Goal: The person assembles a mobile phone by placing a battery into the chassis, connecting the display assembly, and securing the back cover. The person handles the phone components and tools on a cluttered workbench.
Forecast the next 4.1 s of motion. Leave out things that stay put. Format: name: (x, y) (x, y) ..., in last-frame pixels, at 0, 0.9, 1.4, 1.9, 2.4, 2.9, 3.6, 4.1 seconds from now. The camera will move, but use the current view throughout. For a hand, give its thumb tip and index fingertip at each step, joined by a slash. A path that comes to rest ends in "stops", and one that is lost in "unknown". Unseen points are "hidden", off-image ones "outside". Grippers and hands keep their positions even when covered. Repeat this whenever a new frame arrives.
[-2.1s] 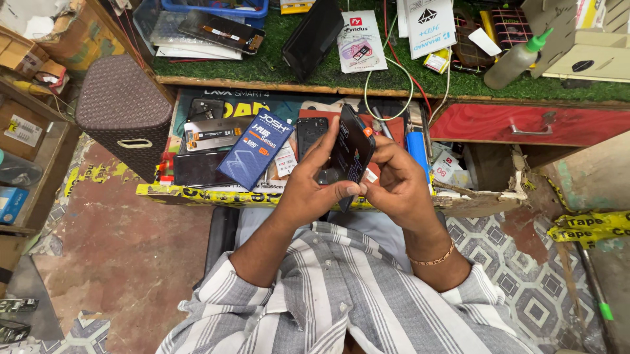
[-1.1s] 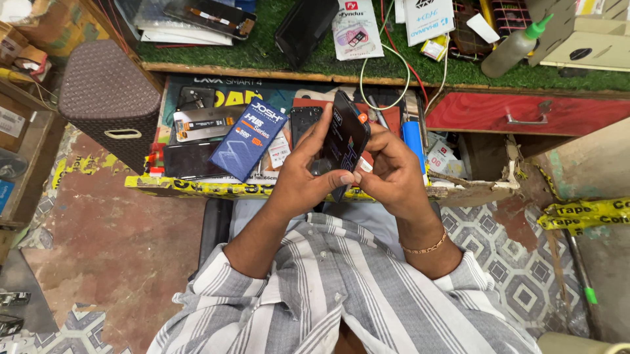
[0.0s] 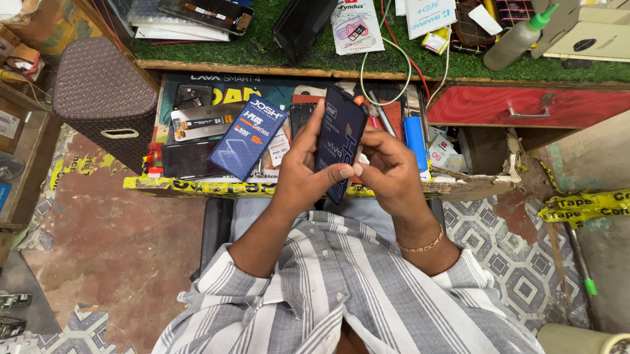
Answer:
black phone with JOSH-printed display film: (341, 141) (340, 134) (339, 107) (340, 117) (338, 111) (341, 110) (347, 107) (346, 105)
left hand: (351, 169)/(322, 103) (330, 139)/(319, 95) (330, 99)/(338, 87) (333, 112)/(339, 94) (329, 108)/(334, 93) (340, 98)/(347, 94) (349, 113)/(355, 109) (346, 108)/(361, 104)
right hand: (355, 168)/(352, 141) (343, 144)/(347, 112) (346, 98)/(338, 79) (346, 102)/(337, 92) (341, 95)/(331, 88) (349, 95)/(343, 88) (358, 96)/(354, 91) (354, 102)/(353, 95)

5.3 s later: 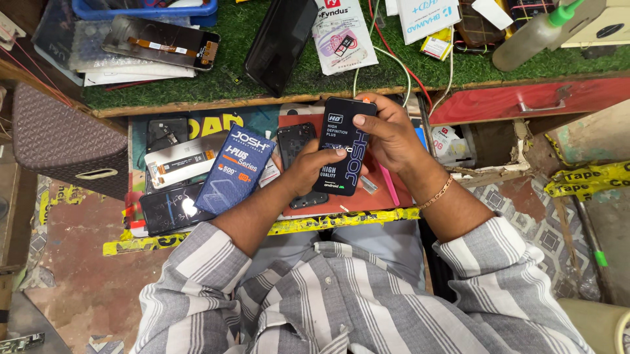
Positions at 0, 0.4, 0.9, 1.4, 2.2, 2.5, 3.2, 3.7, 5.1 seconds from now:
black phone with JOSH-printed display film: (345, 147) (347, 148) (348, 147) (336, 136) (327, 130) (325, 130) (325, 127) (318, 121) (317, 119)
left hand: (342, 150)/(358, 148) (344, 152)/(365, 149) (341, 140)/(367, 146) (304, 118)/(355, 131) (293, 109)/(347, 119) (293, 109)/(349, 120) (292, 109)/(346, 126) (286, 107)/(338, 115) (286, 105)/(334, 114)
right hand: (358, 118)/(356, 101) (361, 120)/(357, 103) (364, 118)/(358, 102) (359, 112)/(348, 85) (336, 142)/(353, 74) (337, 140)/(353, 74) (337, 138)/(351, 72) (363, 143)/(360, 142) (370, 187)/(366, 171)

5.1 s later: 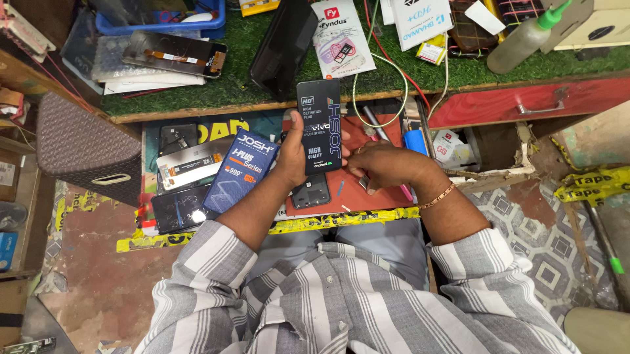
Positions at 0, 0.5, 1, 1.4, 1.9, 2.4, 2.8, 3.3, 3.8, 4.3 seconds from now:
small silver metal plate: (363, 183) (357, 124) (372, 84) (373, 91) (378, 93) (375, 93) (370, 94) (374, 91) (367, 95) (366, 97)
right hand: (372, 191)/(368, 176) (365, 129)/(362, 118) (380, 85)/(376, 76) (377, 97)/(375, 88) (378, 98)/(379, 92) (376, 99)/(377, 94) (372, 99)/(378, 96) (378, 94)/(378, 88) (375, 100)/(376, 96) (371, 102)/(373, 96)

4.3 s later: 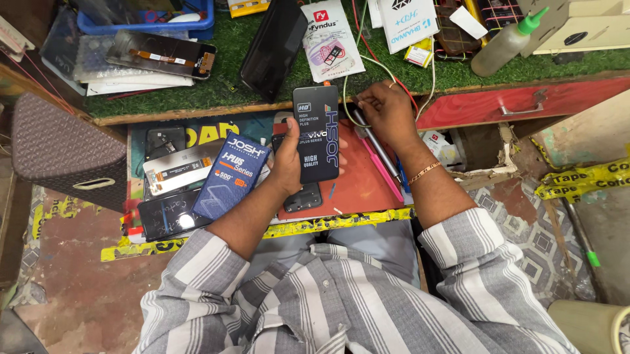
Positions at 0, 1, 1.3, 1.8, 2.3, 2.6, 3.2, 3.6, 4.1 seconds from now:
small silver metal plate: (355, 100) (363, 96) (366, 97) (363, 89) (388, 83) (380, 90) (376, 90) hidden hidden
right hand: (361, 105)/(362, 99) (367, 99)/(356, 87) (361, 102)/(358, 88) (362, 96)/(361, 77) (385, 90)/(388, 70) (379, 99)/(375, 80) (377, 94)/(372, 83) (377, 81)/(372, 84) (381, 80)/(371, 89)

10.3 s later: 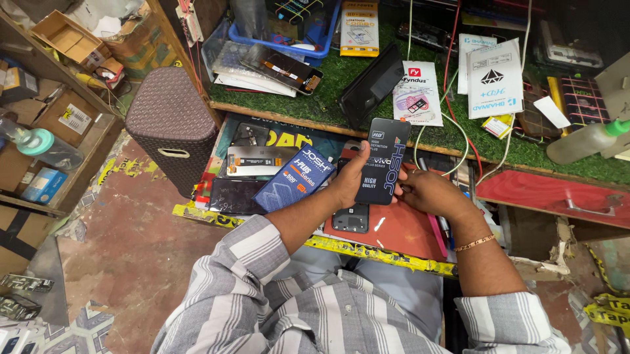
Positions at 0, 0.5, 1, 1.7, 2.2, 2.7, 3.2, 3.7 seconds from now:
right hand: (403, 195)/(403, 190) (406, 195)/(401, 184) (403, 193)/(402, 184) (406, 178)/(406, 171) (408, 179)/(404, 174) (406, 181)/(402, 173) (414, 163)/(418, 154) (460, 167)/(443, 126)

